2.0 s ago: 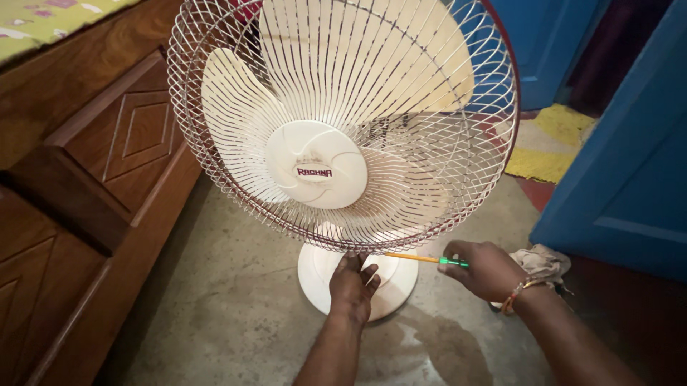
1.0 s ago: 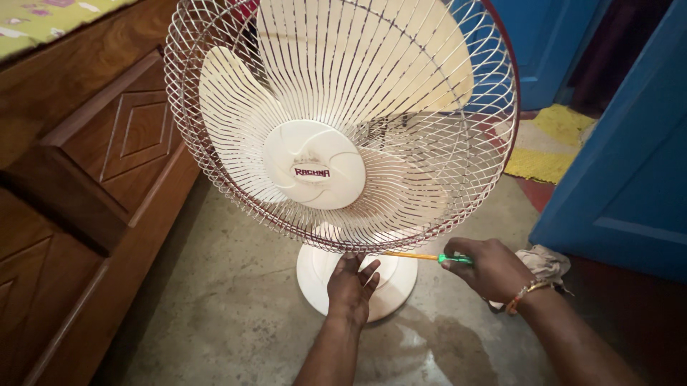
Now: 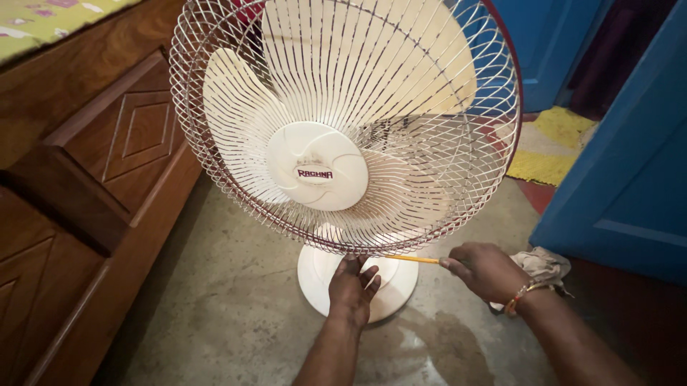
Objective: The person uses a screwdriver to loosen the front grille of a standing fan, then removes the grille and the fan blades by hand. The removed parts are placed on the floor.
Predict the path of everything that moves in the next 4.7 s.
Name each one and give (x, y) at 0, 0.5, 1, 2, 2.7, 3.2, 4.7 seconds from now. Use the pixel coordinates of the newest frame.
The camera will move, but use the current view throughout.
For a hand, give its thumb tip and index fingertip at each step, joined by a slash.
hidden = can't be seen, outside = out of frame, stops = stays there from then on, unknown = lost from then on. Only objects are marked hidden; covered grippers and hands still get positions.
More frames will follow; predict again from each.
right hand: (444, 264)/(453, 267) (440, 264)/(449, 256) (445, 265)/(455, 283) (438, 267)/(449, 265) (443, 263)/(453, 276) (438, 266)/(452, 278) (435, 270)/(447, 263)

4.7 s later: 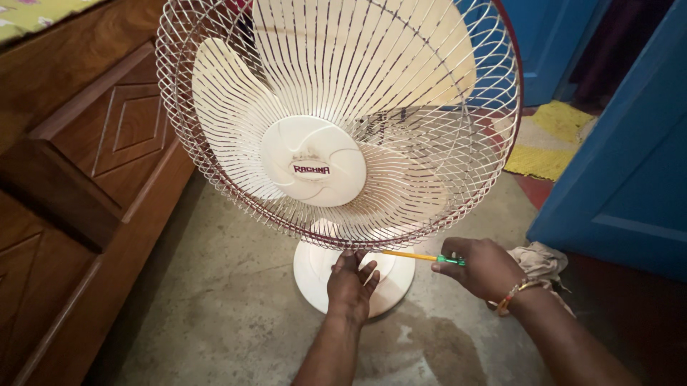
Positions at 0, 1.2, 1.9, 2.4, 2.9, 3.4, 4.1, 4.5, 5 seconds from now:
right hand: (434, 266)/(446, 258) (437, 266)/(448, 260) (441, 259)/(451, 269) (443, 260)/(454, 272) (443, 259)/(452, 267) (442, 267)/(449, 257) (446, 269)/(453, 261) (444, 258)/(449, 258) (443, 259)/(449, 255)

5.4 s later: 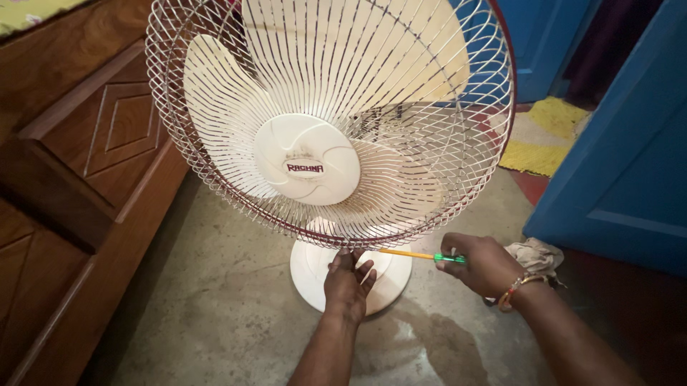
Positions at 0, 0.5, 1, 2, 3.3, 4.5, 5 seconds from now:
yellow screwdriver with green handle: (426, 255) (426, 254) (426, 259) (446, 270) (405, 320) stops
white wire front grille: (318, 139) (318, 139) (318, 139) (318, 139) (344, 141) (354, 134) (349, 134)
maroon grille ring: (332, 86) (332, 86) (332, 86) (332, 86) (352, 89) stops
white three-blade table fan: (339, 166) (339, 166) (339, 166) (339, 166) (346, 156) stops
left hand: (345, 251)/(352, 248) (345, 252)/(353, 248) (344, 252)/(352, 247) (246, 347)/(235, 342) (185, 143)/(186, 125) (199, 156)/(201, 152) (196, 157)/(198, 161)
right hand: (438, 266)/(447, 253) (442, 255)/(448, 254) (437, 270)/(448, 256) (457, 289)/(460, 279) (461, 190)/(449, 178) (448, 213)/(443, 199) (446, 211)/(443, 208)

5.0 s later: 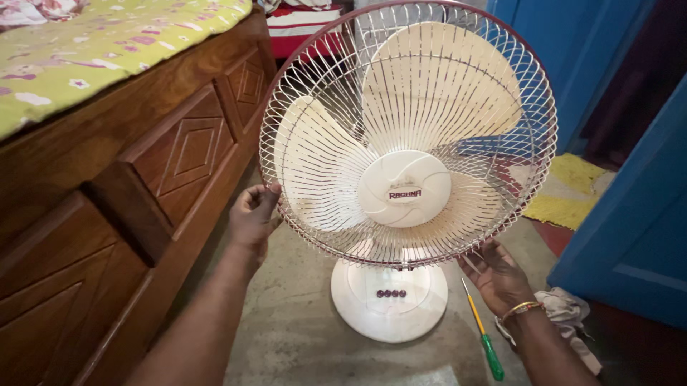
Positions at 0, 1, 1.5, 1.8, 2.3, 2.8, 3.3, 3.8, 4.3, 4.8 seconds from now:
white wire front grille: (406, 172) (412, 176) (412, 176) (408, 174) (408, 176) (390, 223) (322, 221) (317, 231) (304, 308) (435, 270)
maroon grille ring: (409, 133) (410, 156) (411, 160) (412, 159) (399, 161) (389, 198) (431, 210) (461, 236) (291, 284) (211, 267)
left hand: (275, 185)/(271, 189) (287, 193)/(272, 194) (288, 192)/(277, 198) (278, 193)/(275, 197) (238, 192)/(265, 204) (210, 226)/(244, 245) (264, 215)/(287, 221) (262, 231)/(286, 231) (65, 273)/(99, 296) outside
right hand: (488, 243)/(483, 241) (478, 237)/(475, 248) (476, 241)/(473, 247) (473, 243)/(476, 248) (539, 249)/(470, 242) (494, 250)/(464, 250) (464, 255)/(460, 247) (381, 295)/(395, 287) (400, 314)/(403, 295) (552, 267)/(551, 242)

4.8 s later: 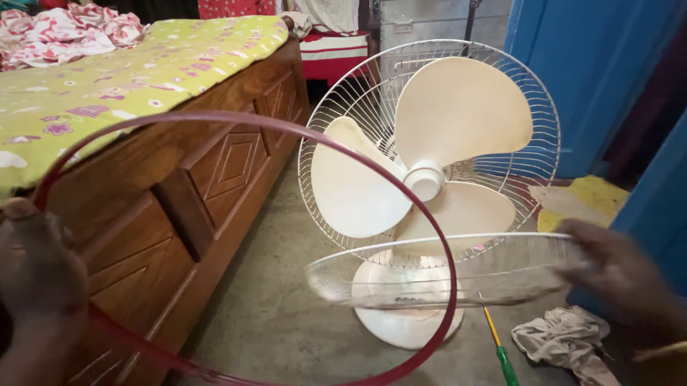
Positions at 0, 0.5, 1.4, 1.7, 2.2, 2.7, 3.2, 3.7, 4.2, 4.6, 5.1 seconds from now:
white wire front grille: (445, 273) (543, 288) (362, 303) (336, 301) (319, 296) (316, 284) (314, 288) (318, 281) (303, 247) (305, 243) (300, 231)
maroon grille ring: (247, 254) (260, 281) (299, 281) (296, 276) stops
white three-blade table fan: (420, 198) (420, 198) (420, 198) (420, 198) (420, 198) (420, 198) (430, 192) (448, 190) (467, 203) (470, 203) (476, 203)
left hand: (16, 208)/(63, 252) (166, 302)/(143, 310) (303, 330)/(302, 320) (254, 313)/(269, 314) (235, 330)/(256, 318) (254, 331)/(256, 317) (245, 341)/(240, 329) (246, 340)/(244, 329) (265, 288)/(267, 282) (259, 287)/(263, 288) (281, 279)/(282, 280)
right hand: (552, 272)/(552, 250) (650, 263)/(641, 250) (442, 314)/(448, 283) (380, 335)/(385, 318) (364, 359)/(363, 334) (428, 335)/(439, 305) (427, 277)/(445, 259) (414, 260)/(426, 249) (424, 265)/(432, 254) (427, 267)/(433, 257) (431, 270)/(433, 260)

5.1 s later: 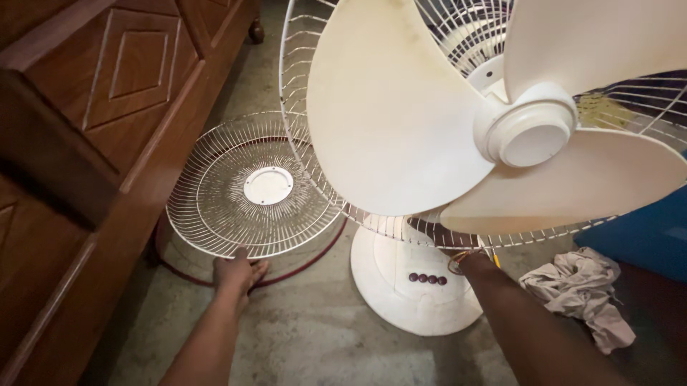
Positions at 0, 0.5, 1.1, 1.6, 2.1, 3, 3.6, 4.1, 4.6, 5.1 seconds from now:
white three-blade table fan: (495, 143) (484, 150) (466, 153) (467, 150) (452, 153) (460, 146) (462, 152) stops
round white blade cap: (530, 136) (530, 136) (530, 136) (530, 136) (530, 136) (543, 141) (555, 145) (565, 142) (565, 139) (576, 147)
left hand: (243, 247)/(244, 247) (309, 297)/(307, 296) (377, 228)/(366, 216) (373, 245)/(377, 233) (367, 240)/(363, 232) (550, 90)/(476, 70) (548, 71)/(480, 114) (537, 79)/(469, 130) (534, 86)/(466, 134) (535, 87)/(462, 137)
right hand: (428, 223)/(431, 211) (477, 282)/(490, 272) (461, 291)/(483, 271) (460, 288)/(477, 267) (460, 287)/(474, 266) (486, 138)/(553, 144) (509, 138)/(560, 137) (505, 143)/(561, 127) (504, 151)/(558, 127) (504, 175)/(562, 133)

